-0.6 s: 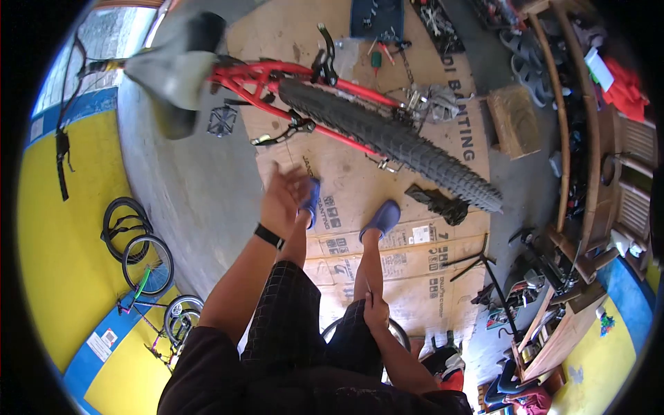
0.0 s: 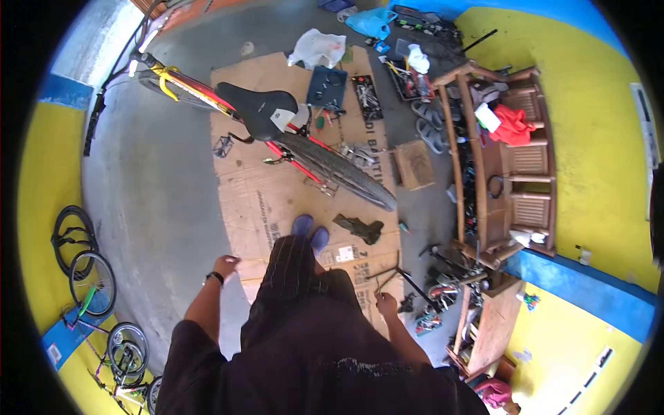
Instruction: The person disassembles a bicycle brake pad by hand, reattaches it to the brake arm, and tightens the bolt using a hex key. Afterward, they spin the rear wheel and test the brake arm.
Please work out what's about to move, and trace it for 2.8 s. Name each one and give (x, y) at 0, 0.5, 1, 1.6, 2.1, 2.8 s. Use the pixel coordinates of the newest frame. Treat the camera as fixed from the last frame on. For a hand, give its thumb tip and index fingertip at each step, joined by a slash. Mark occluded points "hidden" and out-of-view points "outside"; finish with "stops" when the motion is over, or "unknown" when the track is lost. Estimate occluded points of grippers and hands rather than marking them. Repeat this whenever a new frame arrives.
red and yellow bicycle: (268, 130) (276, 131) (273, 134) (276, 145) (282, 176) (270, 175)
thin metal hex key: (378, 286) (408, 190) (360, 160) hidden hidden (353, 234)
left hand: (240, 259)/(237, 260) (281, 112)/(250, 95) (286, 127)/(275, 86) (274, 135)/(276, 97) (284, 186)/(292, 152) (297, 175)/(257, 157)
right hand: (376, 295)/(377, 297) (404, 198)/(401, 204) (359, 163)/(365, 176) (353, 185)/(351, 198) (342, 232)/(336, 242) (356, 239)/(356, 241)

